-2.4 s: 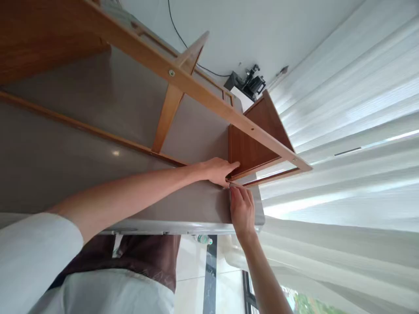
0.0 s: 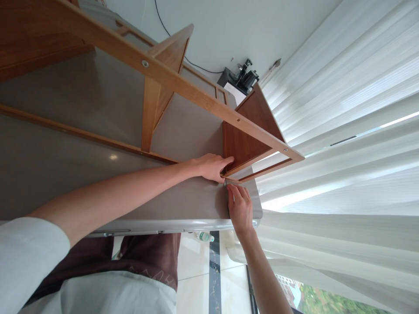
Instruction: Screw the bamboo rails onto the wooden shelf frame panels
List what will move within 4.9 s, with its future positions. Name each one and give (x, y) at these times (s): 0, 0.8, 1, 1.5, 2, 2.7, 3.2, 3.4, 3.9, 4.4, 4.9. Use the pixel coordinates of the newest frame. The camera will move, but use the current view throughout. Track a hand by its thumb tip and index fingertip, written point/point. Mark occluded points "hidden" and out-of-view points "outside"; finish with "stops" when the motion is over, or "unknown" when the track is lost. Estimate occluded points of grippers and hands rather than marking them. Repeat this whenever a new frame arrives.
wooden shelf unit with three panels: (160, 90) (166, 92) (167, 92) (165, 91) (164, 91) (168, 92) (166, 91) (163, 90) (164, 91) (168, 92) (170, 94)

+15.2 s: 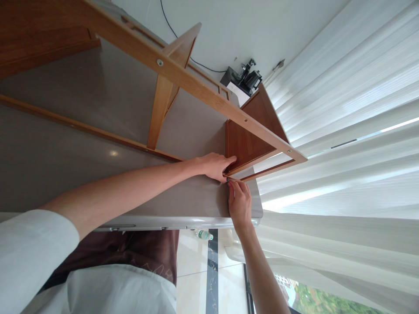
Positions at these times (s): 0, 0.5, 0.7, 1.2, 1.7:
small metal hex key: (227, 181) (228, 181) (228, 181) (225, 182) (236, 185)

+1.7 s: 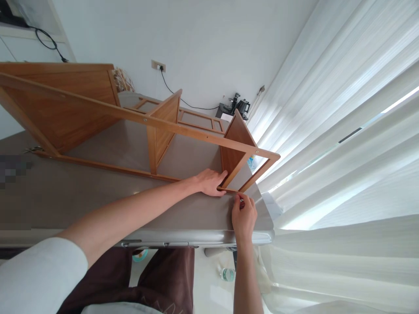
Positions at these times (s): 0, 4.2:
wooden shelf unit with three panels: (162, 131) (171, 134)
left hand: (225, 193)/(225, 178) (38, 1)/(13, 2)
right hand: (239, 196)/(236, 195) (281, 79)/(295, 93)

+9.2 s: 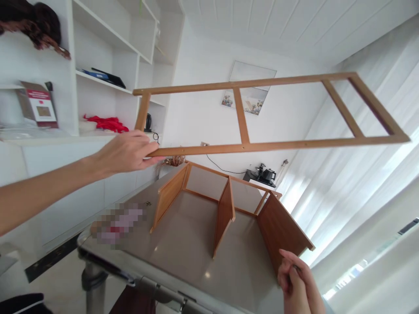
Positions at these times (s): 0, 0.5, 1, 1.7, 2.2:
ladder-like bamboo side rail frame: (252, 113) (262, 236) (243, 228) (232, 239) (226, 239)
left hand: (162, 158)/(149, 154) (164, 245)/(157, 235) (157, 246)/(156, 240) (164, 208)/(158, 192) (165, 209)/(155, 218)
right hand: (291, 263)/(282, 254) (282, 279)/(271, 253) (237, 228)/(242, 245) (226, 240)/(226, 249) (222, 237)/(222, 245)

